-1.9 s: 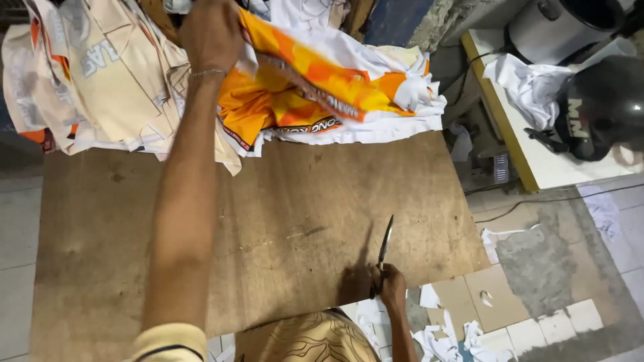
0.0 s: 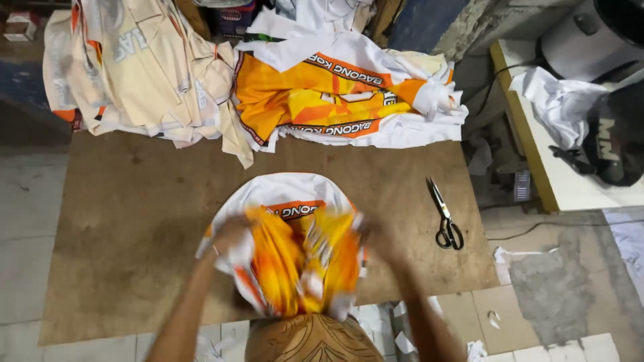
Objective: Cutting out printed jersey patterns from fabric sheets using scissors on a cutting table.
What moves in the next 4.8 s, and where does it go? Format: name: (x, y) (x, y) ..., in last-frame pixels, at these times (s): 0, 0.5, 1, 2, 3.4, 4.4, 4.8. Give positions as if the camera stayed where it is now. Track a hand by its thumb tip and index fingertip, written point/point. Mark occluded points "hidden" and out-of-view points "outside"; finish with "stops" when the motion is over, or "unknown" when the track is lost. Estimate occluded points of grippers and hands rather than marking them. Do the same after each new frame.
orange and white printed jersey fabric sheet: (290, 246) (359, 45) (291, 129) (283, 192) stops
right hand: (364, 232)/(366, 230) (623, 8)/outside (539, 103)/(519, 89) (354, 263)/(359, 252) (366, 218)/(368, 216) (375, 264)/(383, 248) (369, 240)/(378, 230)

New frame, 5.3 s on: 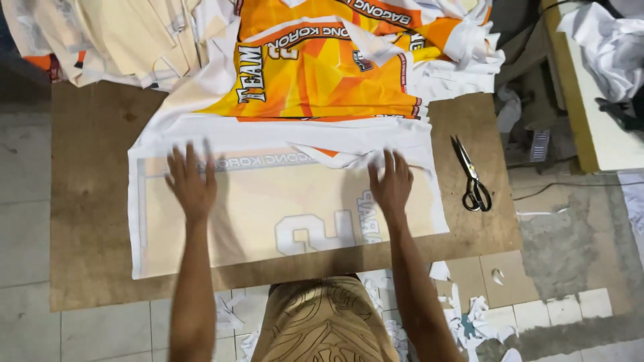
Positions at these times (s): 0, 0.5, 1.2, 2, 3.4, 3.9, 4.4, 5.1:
orange and white printed jersey fabric sheet: (292, 141) (295, 148) (293, 154) (290, 166) (293, 163) (295, 159) (293, 156) (282, 155)
left hand: (207, 164)/(189, 148) (164, 251)/(159, 248) (197, 260)/(196, 259) (164, 275)/(135, 275) (175, 190)/(174, 178) (180, 187)/(179, 182) (175, 181)/(175, 176) (229, 196)/(209, 189)
right hand: (374, 168)/(387, 151) (423, 226)/(421, 220) (422, 230)/(420, 227) (397, 258)/(409, 238) (429, 170)/(434, 170) (425, 163)/(433, 157) (425, 151)/(432, 151) (432, 195)/(437, 192)

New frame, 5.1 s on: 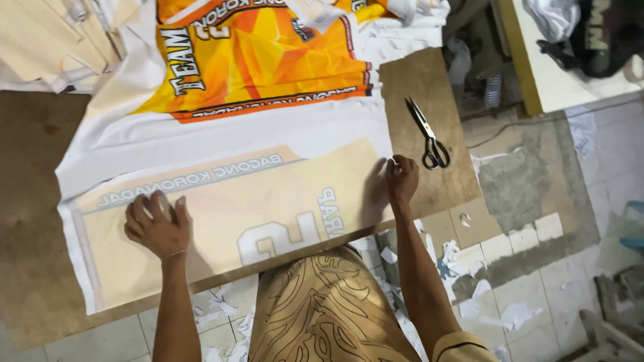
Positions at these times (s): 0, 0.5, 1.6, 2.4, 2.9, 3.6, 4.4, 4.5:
black-handled scissors: (429, 136) (431, 137) (409, 258) (407, 235) (392, 222) (412, 211) (405, 192) (400, 185)
orange and white printed jersey fabric sheet: (231, 146) (248, 158) (277, 169) (295, 164) (286, 161) (277, 162) (277, 152) (274, 151)
left hand: (182, 199)/(158, 195) (318, 217)/(304, 198) (379, 217)/(379, 202) (385, 220)/(382, 204) (381, 219)/(378, 202) stops
right hand: (392, 161)/(396, 157) (427, 167)/(430, 154) (402, 285)/(409, 271) (399, 259)/(405, 252) (382, 234)/(386, 239) (409, 232)/(417, 224) (403, 212)/(409, 205) (402, 208)/(405, 200)

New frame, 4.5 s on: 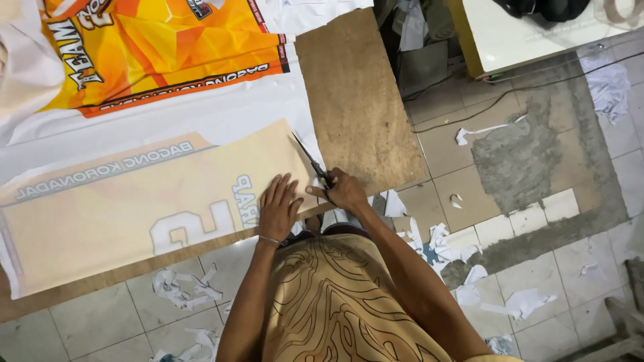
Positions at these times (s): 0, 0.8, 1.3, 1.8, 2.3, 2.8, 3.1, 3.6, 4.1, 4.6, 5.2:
black-handled scissors: (316, 166) (300, 149) (316, 118) (302, 100) (295, 105) (278, 119) (269, 127) (252, 149) (234, 157) (221, 146) (214, 121)
orange and white printed jersey fabric sheet: (156, 136) (150, 130) (148, 131) (152, 136) (157, 136) (155, 134) (151, 129) (149, 122) (139, 125) (138, 127) (136, 131)
left hand: (303, 200)/(297, 182) (303, 200)/(298, 180) (320, 186)/(298, 167) (323, 173)/(303, 164) (325, 174)/(305, 162) (326, 176)/(305, 160) (308, 176)/(297, 159) (226, 185)/(218, 168) (222, 185)/(213, 169) (228, 187)/(216, 164) (242, 183)/(223, 160)
right hand: (315, 191)/(327, 181) (291, 170)/(309, 166) (328, 142)/(332, 116) (320, 112)/(309, 97) (313, 118)/(306, 102) (293, 132)/(293, 113) (287, 146)/(287, 127) (260, 170)/(273, 152) (242, 176)/(250, 168) (225, 169)/(238, 154) (226, 139)/(232, 120)

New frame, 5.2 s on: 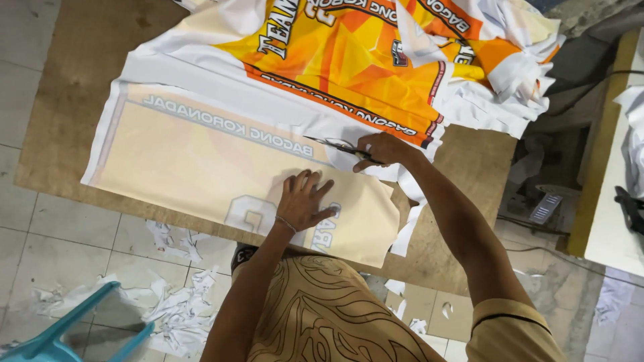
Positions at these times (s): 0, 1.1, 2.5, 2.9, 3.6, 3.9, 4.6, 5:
black-handled scissors: (347, 149) (294, 137) (233, 114) (225, 108) (189, 99) (184, 97) (144, 88) (279, 185)
orange and white printed jersey fabric sheet: (282, 116) (258, 105) (259, 93) (277, 103) (287, 99) (293, 102) (314, 105) (332, 78)
left hand: (336, 213)/(332, 183) (326, 217)/(328, 181) (207, 146)/(209, 134) (137, 90)/(136, 87) (137, 111)/(121, 99) (147, 116)/(119, 98) (145, 119)/(115, 98) (168, 166)/(152, 147)
right hand: (350, 171)/(359, 155) (297, 158)/(307, 144) (233, 140)/(248, 118) (226, 136)/(240, 116) (189, 127)/(210, 107) (181, 124)/(201, 104) (143, 115)/(166, 94) (273, 207)/(286, 195)

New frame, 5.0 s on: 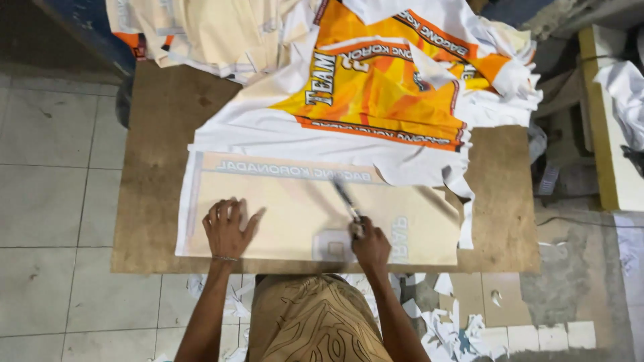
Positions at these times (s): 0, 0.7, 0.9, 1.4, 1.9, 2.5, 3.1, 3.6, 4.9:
black-handled scissors: (352, 209) (322, 277) (279, 307) (244, 316) (235, 315) (232, 298) (228, 282) (230, 259) (229, 234)
folded jersey panel with number: (322, 211) (360, 215) (356, 216) (345, 218) (340, 223) (339, 222) (340, 223) (346, 223) (354, 221)
left hand: (259, 216)/(241, 202) (235, 255)/(230, 251) (234, 251)/(229, 252) (230, 261)/(222, 263) (229, 262)/(223, 261) (229, 266)/(221, 259) (230, 268)/(219, 259) (226, 272)/(216, 265) (227, 273)/(215, 269)
right hand: (352, 230)/(360, 217) (323, 303)/(328, 295) (271, 330)/(282, 319) (239, 332)/(242, 334) (228, 327)/(231, 331) (218, 315)/(231, 316) (214, 293)/(228, 297) (218, 261)/(230, 272) (218, 231)/(227, 247)

